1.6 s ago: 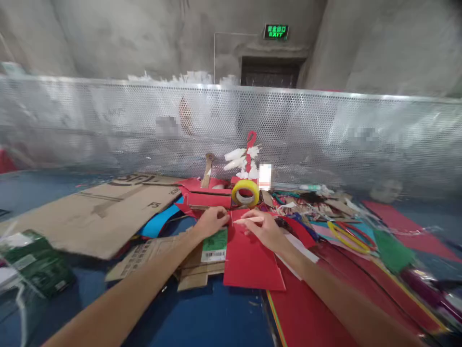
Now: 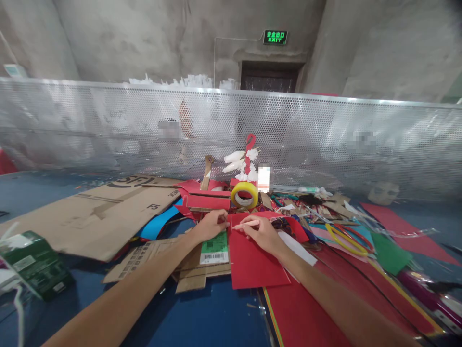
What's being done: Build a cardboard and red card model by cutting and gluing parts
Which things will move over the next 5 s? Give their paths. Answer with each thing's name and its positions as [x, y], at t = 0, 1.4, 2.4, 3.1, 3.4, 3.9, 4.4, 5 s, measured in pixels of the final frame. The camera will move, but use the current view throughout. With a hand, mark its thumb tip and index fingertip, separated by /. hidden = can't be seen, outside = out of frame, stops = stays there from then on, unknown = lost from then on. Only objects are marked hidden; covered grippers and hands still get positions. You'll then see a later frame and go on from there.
red card sheet with white outline: [256, 252] [253, 248] [249, 245] [252, 241] stops

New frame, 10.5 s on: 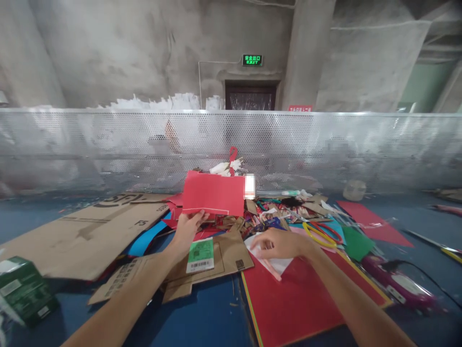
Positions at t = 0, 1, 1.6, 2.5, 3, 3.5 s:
red card sheet with white outline: [214, 195] [235, 217] [222, 204] [224, 208] [220, 205] [212, 203]
left hand: [206, 211]/[202, 207] [211, 226]/[218, 215] [218, 223]/[216, 216] [233, 235]/[231, 251] [226, 229]/[224, 244] [223, 223]/[222, 232]
right hand: [258, 255]/[251, 251] [265, 210]/[260, 208] [250, 218]/[249, 214] [239, 228]/[241, 234] [245, 224]/[243, 227] unknown

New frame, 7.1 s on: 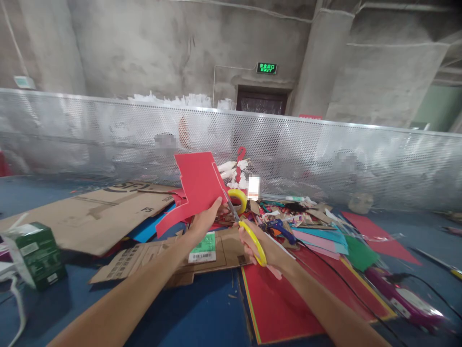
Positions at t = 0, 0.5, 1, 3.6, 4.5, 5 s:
red card sheet with white outline: [201, 183] [203, 185] [203, 186] [215, 193] [217, 193] [220, 194]
left hand: [221, 198]/[225, 205] [223, 199]/[227, 208] [223, 200]/[226, 208] [234, 208]/[236, 219] [237, 210]/[238, 222] [238, 212]/[239, 224]

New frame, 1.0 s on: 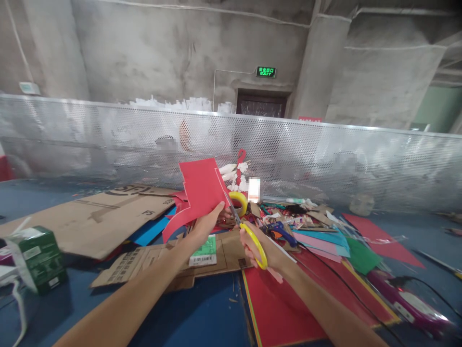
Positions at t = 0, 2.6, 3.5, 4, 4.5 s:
red card sheet with white outline: [204, 189] [216, 195] [218, 196] [221, 197] [224, 198]
left hand: [224, 203]/[227, 211] [235, 211]/[236, 222] [238, 213]/[238, 225] [239, 214]/[240, 227] [240, 217]/[241, 229]

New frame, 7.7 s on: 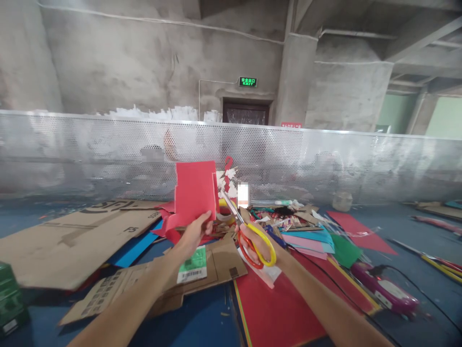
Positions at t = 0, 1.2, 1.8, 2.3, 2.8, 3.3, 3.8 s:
red card sheet with white outline: [195, 193] [235, 216] [236, 213] [214, 200] [208, 211] stops
scissors with yellow and red handles: [245, 231] [265, 220] [256, 224] [252, 227] [255, 233] [258, 239] [258, 238]
left hand: [212, 212]/[207, 226] [215, 216]/[206, 219] [238, 240]/[234, 247] [222, 216]/[219, 224] [215, 212]/[213, 219] [220, 217]/[216, 224] [220, 218]/[216, 225]
right hand: [243, 226]/[239, 236] [248, 222]/[260, 221] [241, 227]/[247, 215] [249, 226]/[244, 229] unknown

